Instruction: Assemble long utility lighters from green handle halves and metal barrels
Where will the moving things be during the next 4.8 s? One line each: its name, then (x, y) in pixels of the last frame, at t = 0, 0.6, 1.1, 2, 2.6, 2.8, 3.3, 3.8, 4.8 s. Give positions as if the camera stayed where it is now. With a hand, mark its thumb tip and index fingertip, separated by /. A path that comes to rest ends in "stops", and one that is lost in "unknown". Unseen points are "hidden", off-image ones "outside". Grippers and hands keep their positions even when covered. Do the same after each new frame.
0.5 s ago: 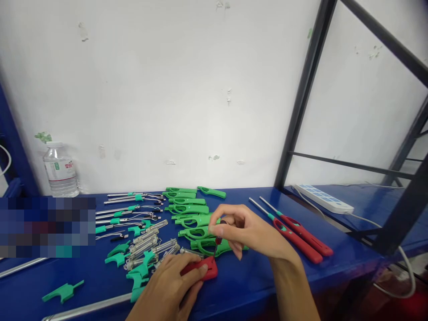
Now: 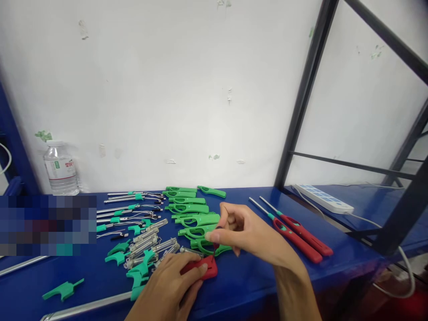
right hand: (203, 240)/(224, 232) (212, 224)/(212, 235) (212, 229)/(208, 241) (210, 219)/(206, 237) (213, 215)/(202, 230) (213, 217)/(204, 232) (204, 232)/(207, 230) (204, 235)/(219, 232) (200, 229)/(222, 229)

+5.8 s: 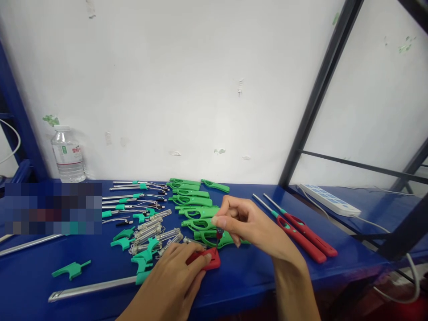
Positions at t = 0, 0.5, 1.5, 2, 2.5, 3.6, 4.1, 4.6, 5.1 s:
right hand: (208, 223)/(223, 226) (208, 225)/(214, 222) (207, 219)/(218, 226) (206, 222)/(219, 226) (207, 225)/(223, 226) (218, 206)/(215, 227) (211, 213)/(224, 226) (210, 215)/(226, 226) (208, 215)/(224, 225)

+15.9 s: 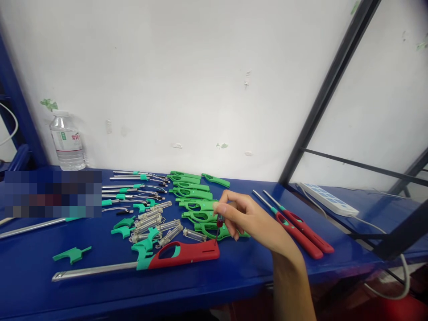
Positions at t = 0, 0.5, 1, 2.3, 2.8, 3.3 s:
small screwdriver with red and dark handle: (219, 223) (219, 224) (236, 215) (246, 210) stops
red long utility lighter: (156, 261) (156, 261) (157, 262) (165, 253) (175, 252) (246, 200)
right hand: (209, 206)/(221, 219) (209, 206)/(221, 219) (237, 187)/(238, 204) (207, 265)/(222, 255) (198, 285)/(211, 268) (248, 210)/(255, 224)

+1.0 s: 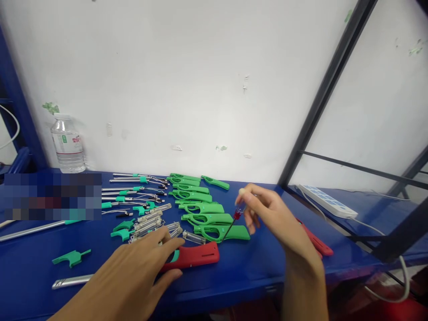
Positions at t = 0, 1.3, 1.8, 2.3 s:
small screwdriver with red and dark handle: (235, 218) (245, 213) stops
red long utility lighter: (158, 264) (166, 255) (175, 254) (245, 202)
left hand: (174, 259)/(183, 246) (164, 254)/(180, 233) unknown
right hand: (236, 190)/(237, 207) (207, 268)/(222, 257) (198, 288)/(211, 271) (248, 212)/(255, 227)

